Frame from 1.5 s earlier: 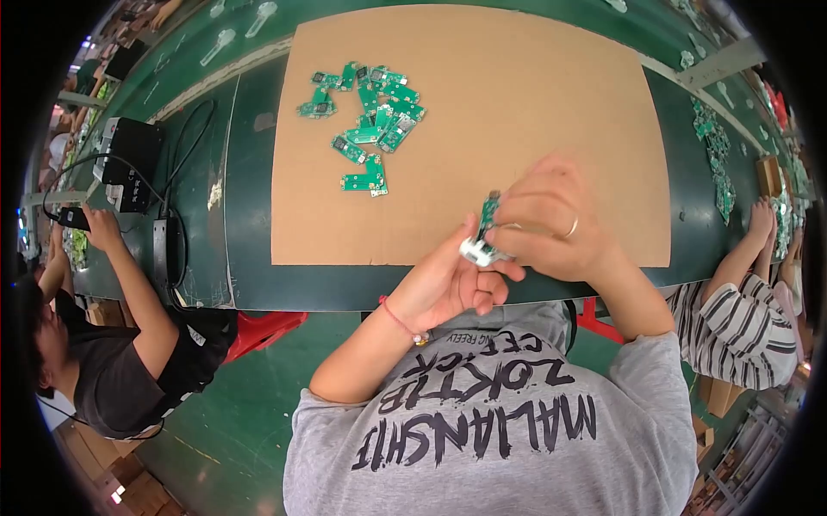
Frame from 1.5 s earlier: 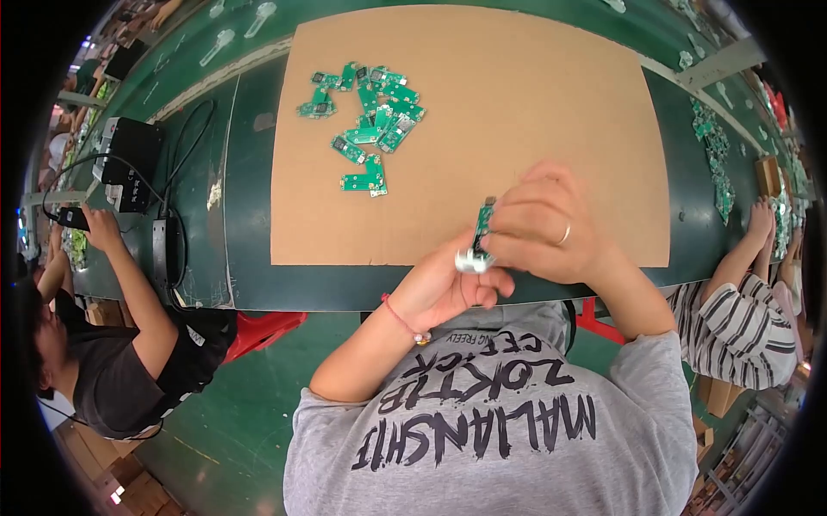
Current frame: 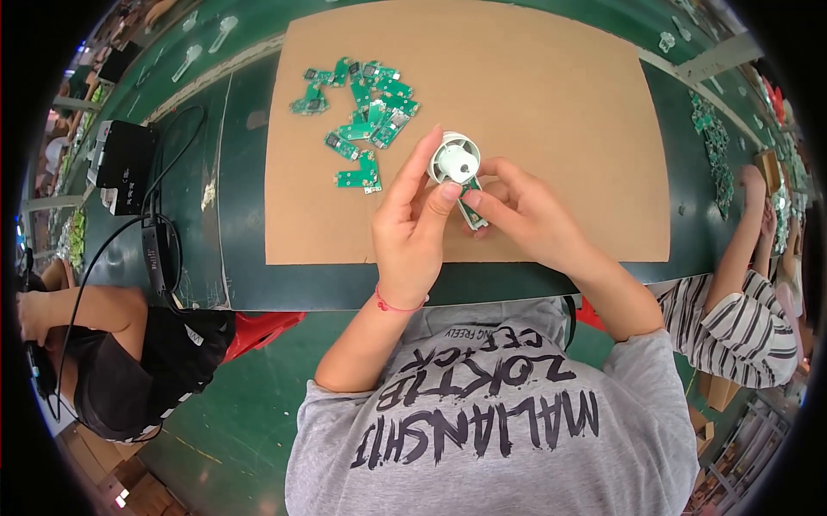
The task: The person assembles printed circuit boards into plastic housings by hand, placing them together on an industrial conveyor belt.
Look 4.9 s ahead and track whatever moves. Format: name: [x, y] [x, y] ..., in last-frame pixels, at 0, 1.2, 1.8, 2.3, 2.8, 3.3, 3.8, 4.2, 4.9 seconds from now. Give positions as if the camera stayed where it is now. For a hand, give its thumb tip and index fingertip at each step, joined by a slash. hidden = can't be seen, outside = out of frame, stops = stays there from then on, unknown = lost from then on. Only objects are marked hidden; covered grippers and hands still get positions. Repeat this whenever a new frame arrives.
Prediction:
white plastic fan housing: [460, 173] outside stops
white plastic fan housing: hidden outside [499, 174] [479, 231] [478, 226] [505, 249] [503, 269] [497, 254] [488, 268]
green circuit board: [355, 130] [355, 130] [355, 130] [384, 138] [417, 148] [480, 211] [479, 240] [500, 212] [502, 230]
left hand: [455, 184]/[432, 133] [493, 163]/[482, 130] [462, 194]/[461, 164] [384, 141]/[382, 126] [419, 166]/[417, 149] [478, 230]/[484, 210] [476, 239]/[486, 227] [477, 226]/[497, 202] [477, 240]/[497, 212]
right hand: [468, 200]/[472, 186] outside [521, 180]/[522, 165] [501, 242]/[497, 232] [492, 229]/[500, 218] [512, 219]/[501, 227] [504, 240]/[491, 246] [511, 235]/[508, 233] [508, 248]/[510, 244]

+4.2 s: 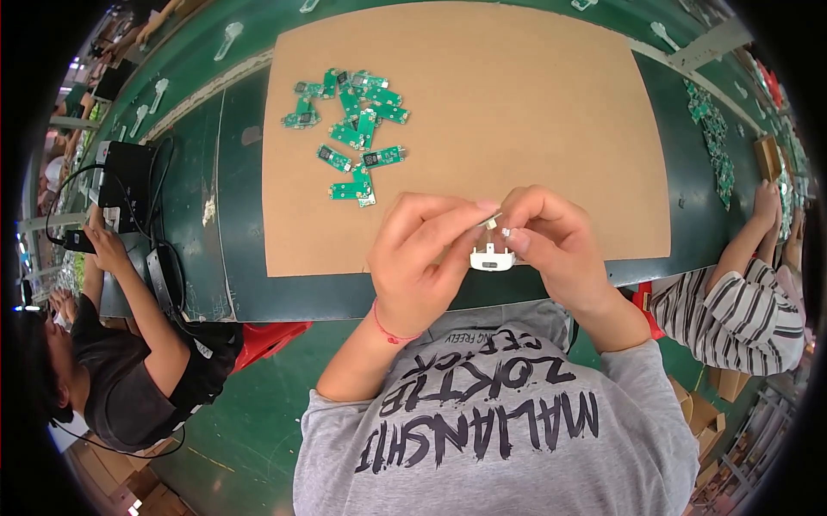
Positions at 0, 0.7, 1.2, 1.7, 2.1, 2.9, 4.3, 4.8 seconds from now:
white plastic fan housing: [491, 258] [480, 273] [476, 273] [508, 262] [482, 274] [456, 234] [461, 204] [442, 166]
green circuit board: [490, 217] [492, 235] [485, 233] [478, 229] [483, 228] [486, 224] [483, 229] [467, 222]
left hand: [470, 230]/[487, 206] [471, 244]/[487, 217] [462, 249]/[482, 219] [459, 227]/[429, 170] [474, 202]/[508, 212] [470, 195]/[475, 172] [470, 201]/[453, 142] [474, 185]/[436, 130]
right hand: [504, 238]/[501, 236] [501, 251]/[502, 247] [496, 242]/[494, 239] [494, 233]/[491, 221] [513, 250]/[510, 239] [503, 222]/[505, 209] [488, 216]/[505, 188] [465, 206]/[472, 218]

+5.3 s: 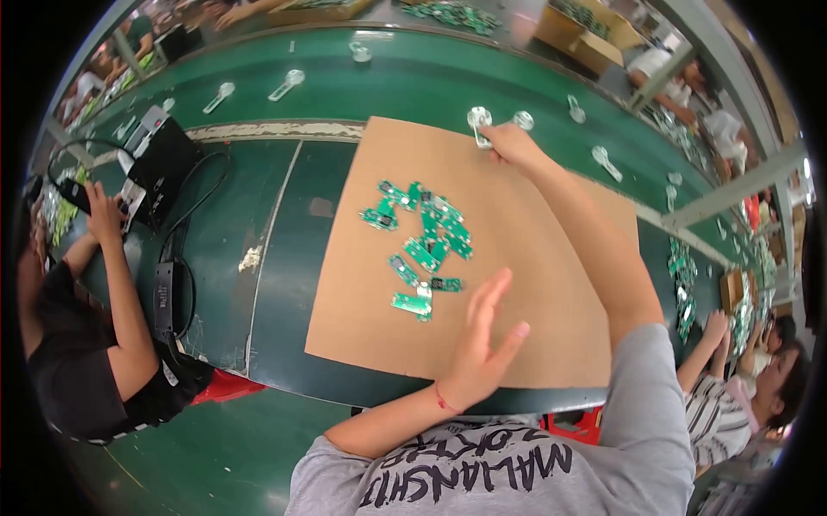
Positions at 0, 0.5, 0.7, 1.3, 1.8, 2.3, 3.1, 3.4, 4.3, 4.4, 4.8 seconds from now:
white plastic fan housing: [481, 125] [427, 108] stops
white plastic fan housing: [606, 163] [606, 163] [603, 158] [522, 386] [497, 339] [513, 335] [527, 361] [530, 376] [525, 393] stops
green circuit board: [410, 303] [410, 303] [410, 303] [410, 303] [410, 303] [410, 303] [414, 305] [472, 308] [546, 354] stops
left hand: [524, 329]/[506, 276] [529, 341]/[524, 289] [527, 338]/[528, 294] [522, 335]/[538, 335] [502, 327]/[505, 298] [529, 355]/[532, 324] [402, 305]/[390, 302] [464, 315]/[457, 290] [524, 356]/[542, 347] [523, 356]/[543, 349] [512, 355]/[542, 352]
right hand: [478, 131]/[486, 151] [551, 105]/[566, 106] [600, 153]/[610, 152] [536, 369]/[532, 358] [526, 343]/[532, 337] [530, 343]/[531, 338] [544, 345]/[534, 339] [538, 357]/[526, 356] [540, 365]/[531, 371] stops

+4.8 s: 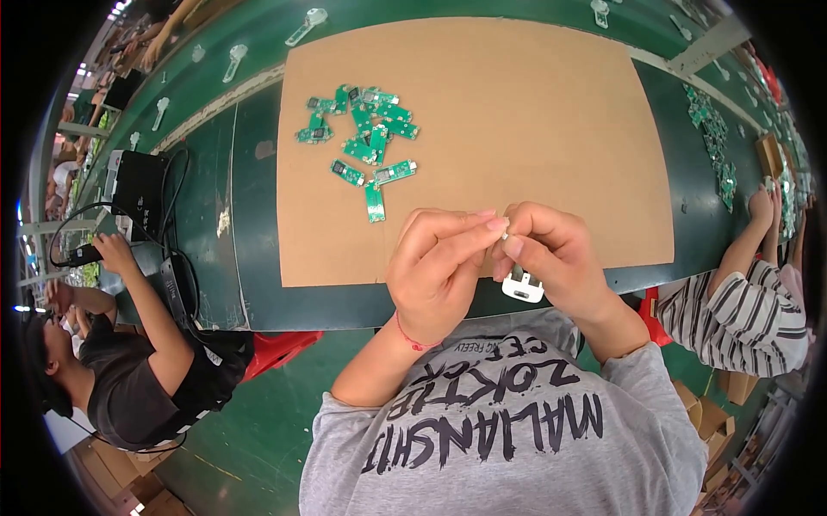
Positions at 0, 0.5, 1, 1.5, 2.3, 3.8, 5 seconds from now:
white plastic fan housing: [523, 286] [505, 288] [511, 301] [498, 296] [505, 291] [473, 214] [498, 31]
green circuit board: [504, 231] [498, 234] [493, 237] [485, 236] hidden [498, 229] [508, 64]
left hand: [473, 235]/[498, 221] [469, 242]/[490, 225] [475, 254]/[493, 240] [462, 258]/[484, 242] [451, 256]/[476, 233] [475, 218]/[451, 164] [480, 185]/[444, 138]
right hand: [507, 242]/[504, 255] [499, 242]/[490, 253] [500, 258]/[497, 269] [492, 258]/[487, 268] [489, 251]/[485, 252] [503, 216]/[497, 216] [503, 60]/[506, 82]

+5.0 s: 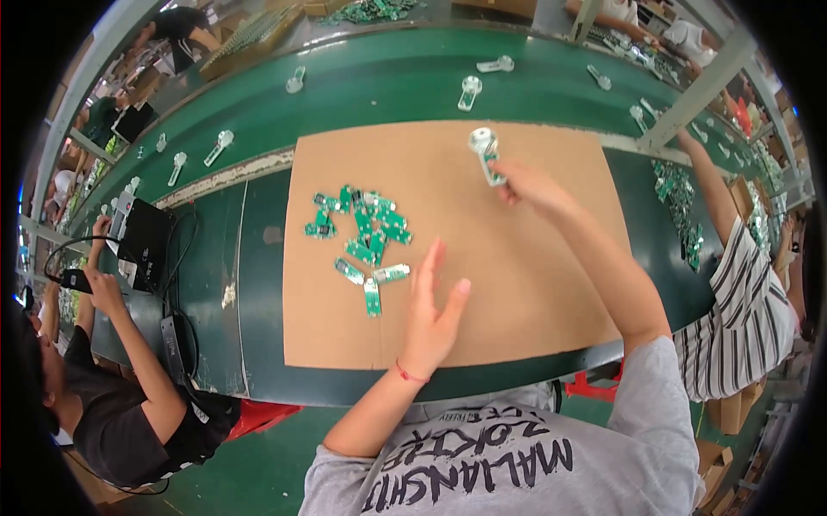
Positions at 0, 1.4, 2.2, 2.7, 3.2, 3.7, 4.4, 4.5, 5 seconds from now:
white plastic fan housing: [487, 154] [399, 119] stops
white plastic fan housing: [638, 119] [502, 131] [486, 327] [492, 324] [494, 357] [498, 373] [494, 390] [497, 391] [485, 383]
green circuit board: [360, 252] hidden [377, 243] [419, 291] [462, 322] [495, 338] [496, 349] [496, 349] [487, 345]
left hand: [464, 286]/[434, 243] [486, 292]/[484, 265] [380, 246]/[375, 224] [416, 287]/[409, 266] [458, 328]/[455, 311] [473, 331]/[492, 318] [472, 344]/[489, 329] [469, 345]/[488, 332] [464, 347]/[481, 330]
right hand: [488, 164]/[489, 185] [511, 127]/[519, 126] [504, 321]/[501, 317] [491, 315]/[492, 310] [492, 332]/[487, 332] [505, 336]/[495, 346] [503, 346]/[493, 359] [503, 348]/[495, 361] [494, 343]/[486, 351]

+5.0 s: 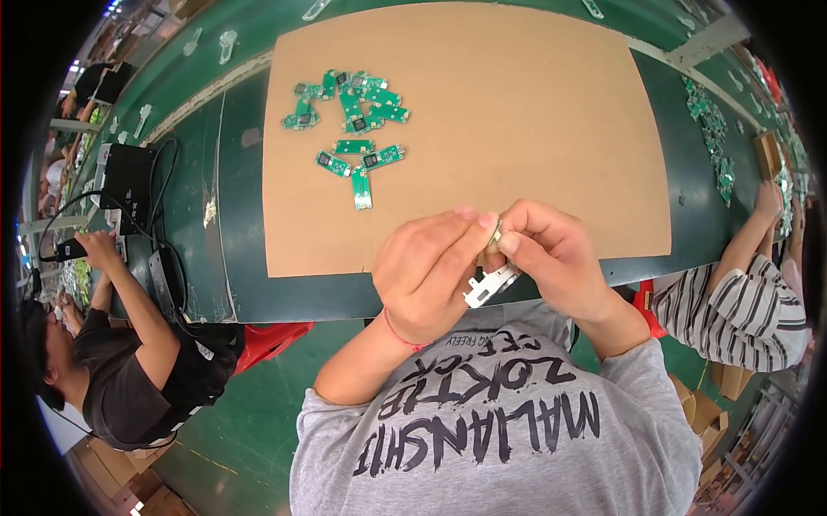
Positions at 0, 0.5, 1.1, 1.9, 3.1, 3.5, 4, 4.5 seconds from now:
white plastic fan housing: [491, 285] [503, 254] [455, 193] [468, 188] outside outside stops
green circuit board: [495, 233] [490, 218] [512, 200] [486, 219] hidden hidden hidden hidden
left hand: [467, 244]/[488, 218] [468, 218]/[451, 172] [450, 186]/[435, 137] [467, 192]/[448, 133] [515, 183]/[509, 141] [501, 170]/[500, 138] unknown
right hand: [505, 237]/[495, 249] [498, 226]/[502, 215] [516, 196]/[514, 182] [490, 214]/[496, 190] outside outside [556, 96]/[555, 95] [544, 94]/[546, 96]

